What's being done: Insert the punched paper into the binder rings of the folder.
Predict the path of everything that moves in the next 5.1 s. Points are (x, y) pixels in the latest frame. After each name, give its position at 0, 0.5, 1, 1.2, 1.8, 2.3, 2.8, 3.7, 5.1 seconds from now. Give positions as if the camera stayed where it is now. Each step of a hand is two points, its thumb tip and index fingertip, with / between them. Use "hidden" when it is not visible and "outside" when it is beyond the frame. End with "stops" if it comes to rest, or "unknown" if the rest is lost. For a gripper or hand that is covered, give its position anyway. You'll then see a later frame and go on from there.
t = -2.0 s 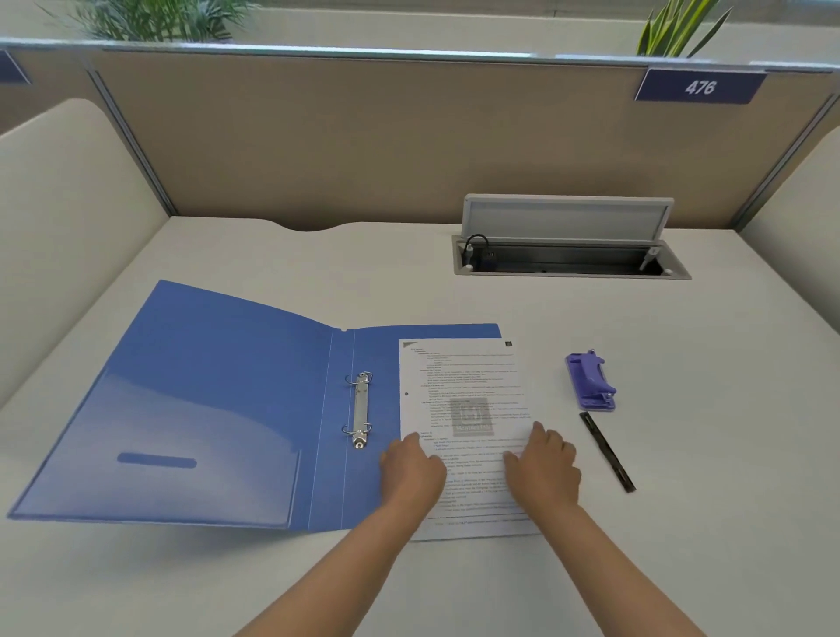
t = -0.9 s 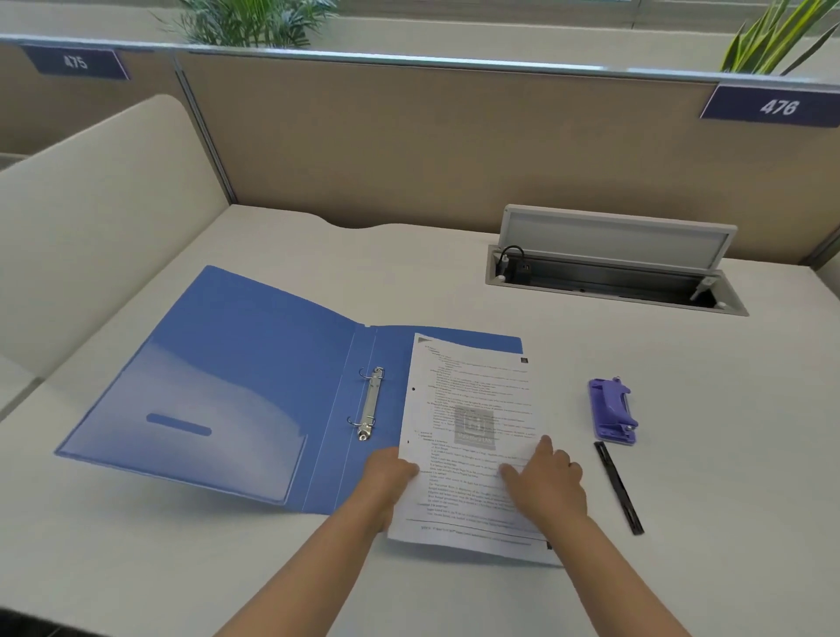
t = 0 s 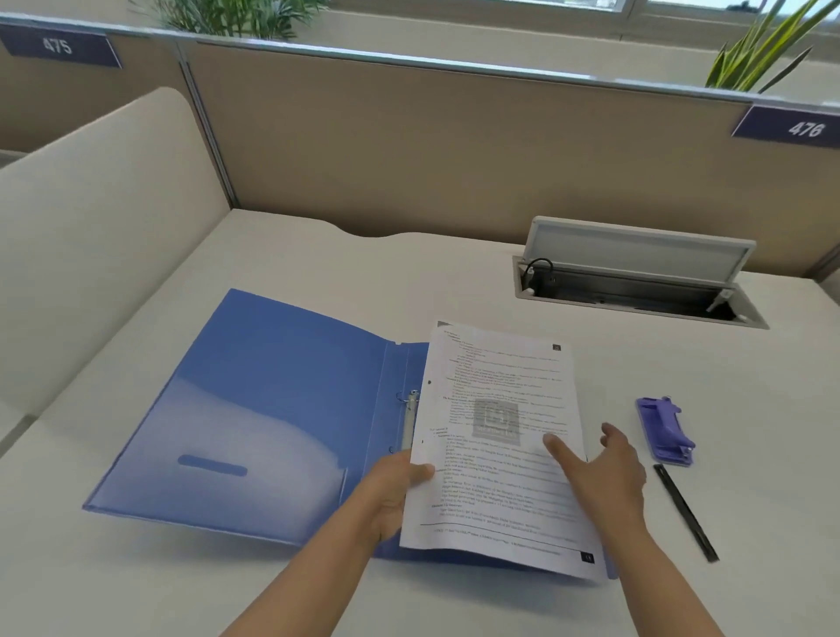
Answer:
punched printed paper sheets: (500, 444) (480, 438) (482, 436) (482, 432) (484, 434) (486, 435) (486, 445) stops
left hand: (430, 475)/(441, 464) (412, 470)/(424, 466) (399, 386)/(406, 381) (406, 396)/(416, 390) (412, 397)/(416, 390) (382, 432)/(384, 430) (417, 459)/(420, 462) (421, 458)/(423, 462) (424, 462)/(428, 462)
right hand: (545, 437)/(602, 425) (519, 437)/(523, 427) (510, 426)/(517, 415) (510, 423)/(516, 412) (511, 419)/(517, 408) (519, 428)/(525, 419) (524, 439)/(526, 431) (524, 437)/(528, 428) (526, 459)/(525, 447)

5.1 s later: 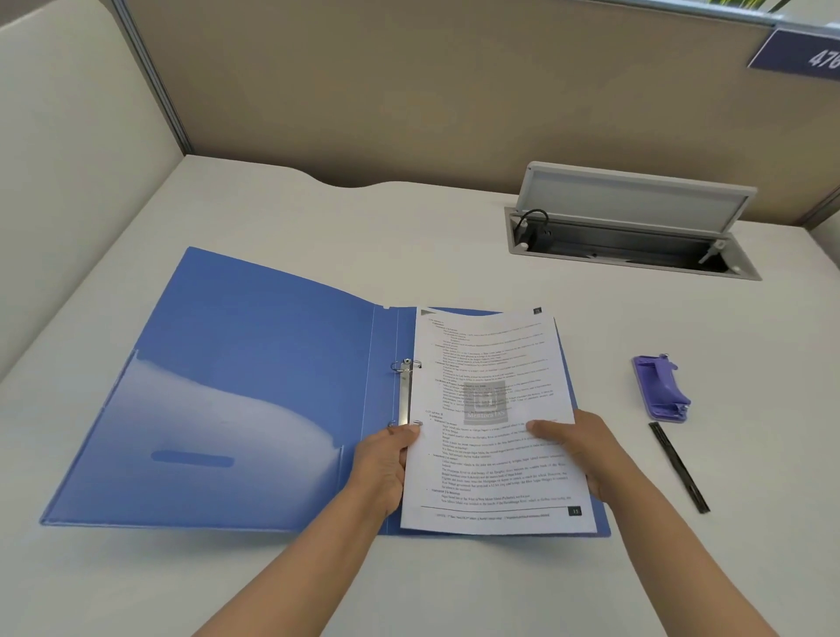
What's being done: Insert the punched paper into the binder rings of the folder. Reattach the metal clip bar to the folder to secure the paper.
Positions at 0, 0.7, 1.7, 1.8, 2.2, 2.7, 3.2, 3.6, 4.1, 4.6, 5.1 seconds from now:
black clip bar: (680, 466) (680, 466) (680, 466) (680, 466) (673, 445) (633, 425) (429, 406) (475, 344) (418, 376) stops
left hand: (421, 433)/(426, 433) (418, 429)/(402, 456) (389, 424)/(390, 432) (382, 422)/(389, 431) (390, 410)/(398, 419) (380, 410)/(386, 397) (417, 368)/(420, 371) (385, 333)/(389, 328) (391, 356)/(398, 354) (394, 354)/(400, 354) (400, 354)/(394, 345)
right hand: (528, 426)/(526, 414) (529, 426)/(534, 419) (531, 420)/(577, 396) (535, 418)/(577, 393) (671, 448)/(684, 436) (633, 413)/(629, 405) (426, 393)/(413, 389) (474, 339)/(470, 341) (418, 369)/(418, 375) (420, 372)/(420, 380) (421, 375)/(423, 381)

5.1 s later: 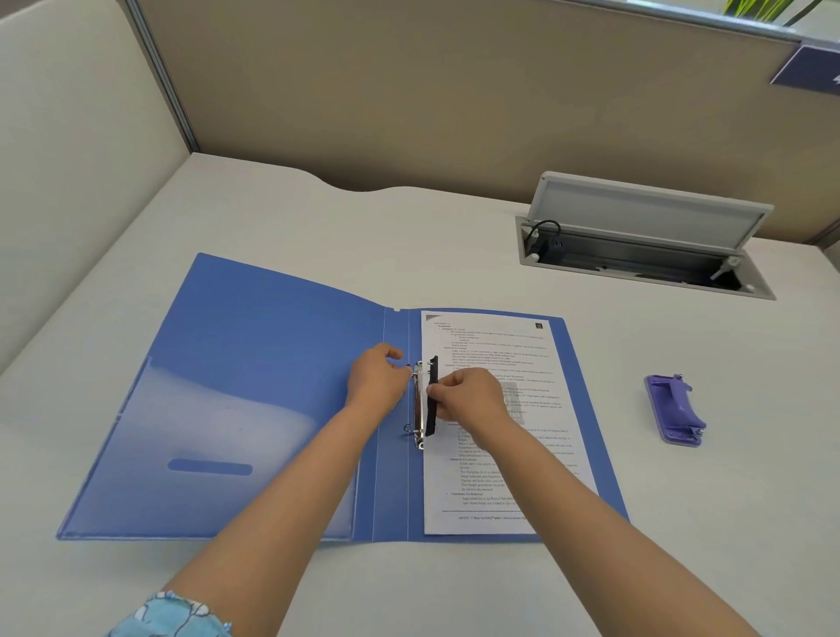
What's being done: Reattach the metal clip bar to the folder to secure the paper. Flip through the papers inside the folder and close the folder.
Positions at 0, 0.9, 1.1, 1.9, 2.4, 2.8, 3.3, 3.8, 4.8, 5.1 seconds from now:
punched printed paper sheets: (500, 418) (500, 418) (500, 418) (500, 418) (500, 418) (500, 418) (500, 418) (500, 418) (499, 436) (497, 437)
left hand: (409, 367)/(403, 357) (431, 420)/(421, 397) (428, 421)/(420, 399) (396, 391)/(396, 403) (434, 359)/(415, 382) (421, 361)/(415, 384) (393, 391)/(383, 410) (448, 465)/(450, 488) (519, 434)/(517, 455) (507, 437)/(504, 442)
right hand: (430, 390)/(432, 397) (432, 405)/(433, 400) (430, 406)/(434, 401) (453, 381)/(453, 399) (405, 419)/(434, 439) (408, 413)/(432, 434) (545, 442)/(570, 435) (575, 482)/(593, 461) (515, 450)/(515, 461) (487, 456)/(495, 466)

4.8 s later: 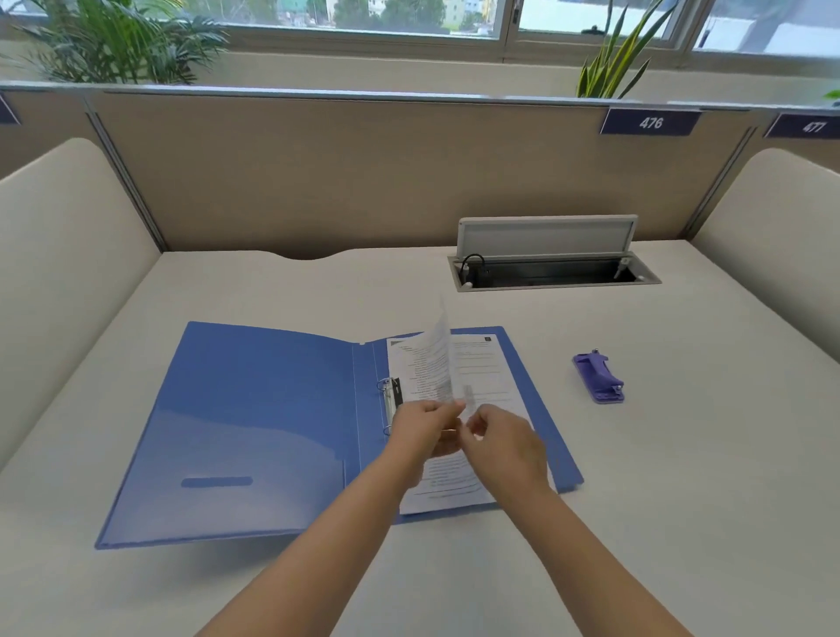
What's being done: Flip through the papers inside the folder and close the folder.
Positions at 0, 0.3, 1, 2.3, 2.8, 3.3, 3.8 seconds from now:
punched printed paper sheets: (457, 418) (455, 418) (462, 415) (396, 420) (399, 424) (401, 412) (396, 423)
left hand: (464, 401)/(465, 417) (455, 405)/(455, 412) (472, 409)/(467, 407) (261, 403)/(239, 413) (294, 410)/(273, 403) (393, 382)/(396, 380) (298, 394)/(295, 397)
right hand: (463, 414)/(466, 424) (442, 422)/(451, 430) (464, 418)/(473, 418) (530, 407)/(537, 415) (499, 382)/(507, 400) (396, 393)/(402, 409) (512, 420)/(527, 410)

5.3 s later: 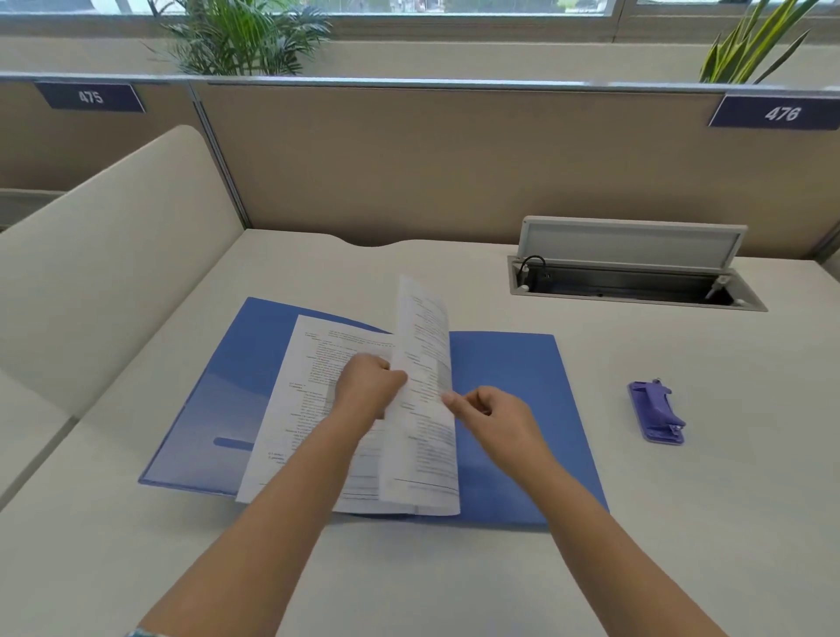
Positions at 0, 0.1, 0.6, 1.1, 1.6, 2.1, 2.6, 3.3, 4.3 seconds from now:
punched printed paper sheets: (374, 414) (369, 413) (345, 414) (340, 412) (338, 415) (355, 410) (409, 412) (416, 418) (412, 419)
left hand: (399, 377)/(402, 388) (363, 375)/(365, 386) (290, 387)/(286, 395) (274, 382)/(269, 386) (275, 393)/(267, 403) (362, 332)/(356, 335) (522, 361)/(527, 384) (292, 413)/(265, 406) (305, 397)/(297, 399)
right hand: (444, 391)/(463, 418) (475, 391)/(489, 422) (514, 419)/(526, 451) (563, 444)/(595, 437) (557, 440)/(587, 434) (508, 396)/(520, 384) (514, 356)/(506, 391) (554, 428)/(570, 449) (512, 417)/(531, 401)

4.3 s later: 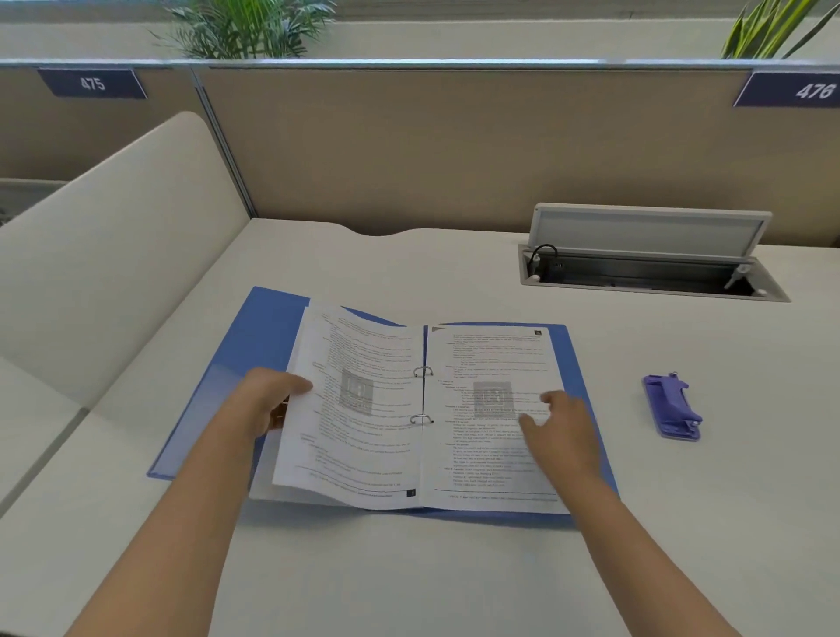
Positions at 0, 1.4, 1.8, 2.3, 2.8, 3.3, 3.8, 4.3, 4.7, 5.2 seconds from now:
blue ring binder folder: (256, 355) (256, 355) (256, 355) (256, 355) (256, 355) (256, 355) (256, 355) (256, 355) (372, 411) (404, 416)
punched printed paper sheets: (420, 412) (426, 412) (427, 418) (425, 415) (444, 411) (489, 413) (498, 417) stops
left hand: (312, 390)/(304, 392) (314, 403)/(269, 400) (314, 418)/(291, 425) (292, 412)/(284, 417) (347, 316)/(344, 323) (538, 377)/(536, 402) (326, 358)/(314, 345) (227, 362)/(196, 375) (248, 310)/(226, 330) (311, 320)/(316, 312)
right hand: (523, 411)/(543, 395) (548, 414)/(555, 424) (560, 435)/(573, 442) (555, 429)/(572, 433) (566, 436)/(581, 405) (551, 372)/(521, 388) (556, 414)/(566, 431) (558, 415)/(568, 427) (572, 410)/(585, 416) (553, 435)/(584, 427)

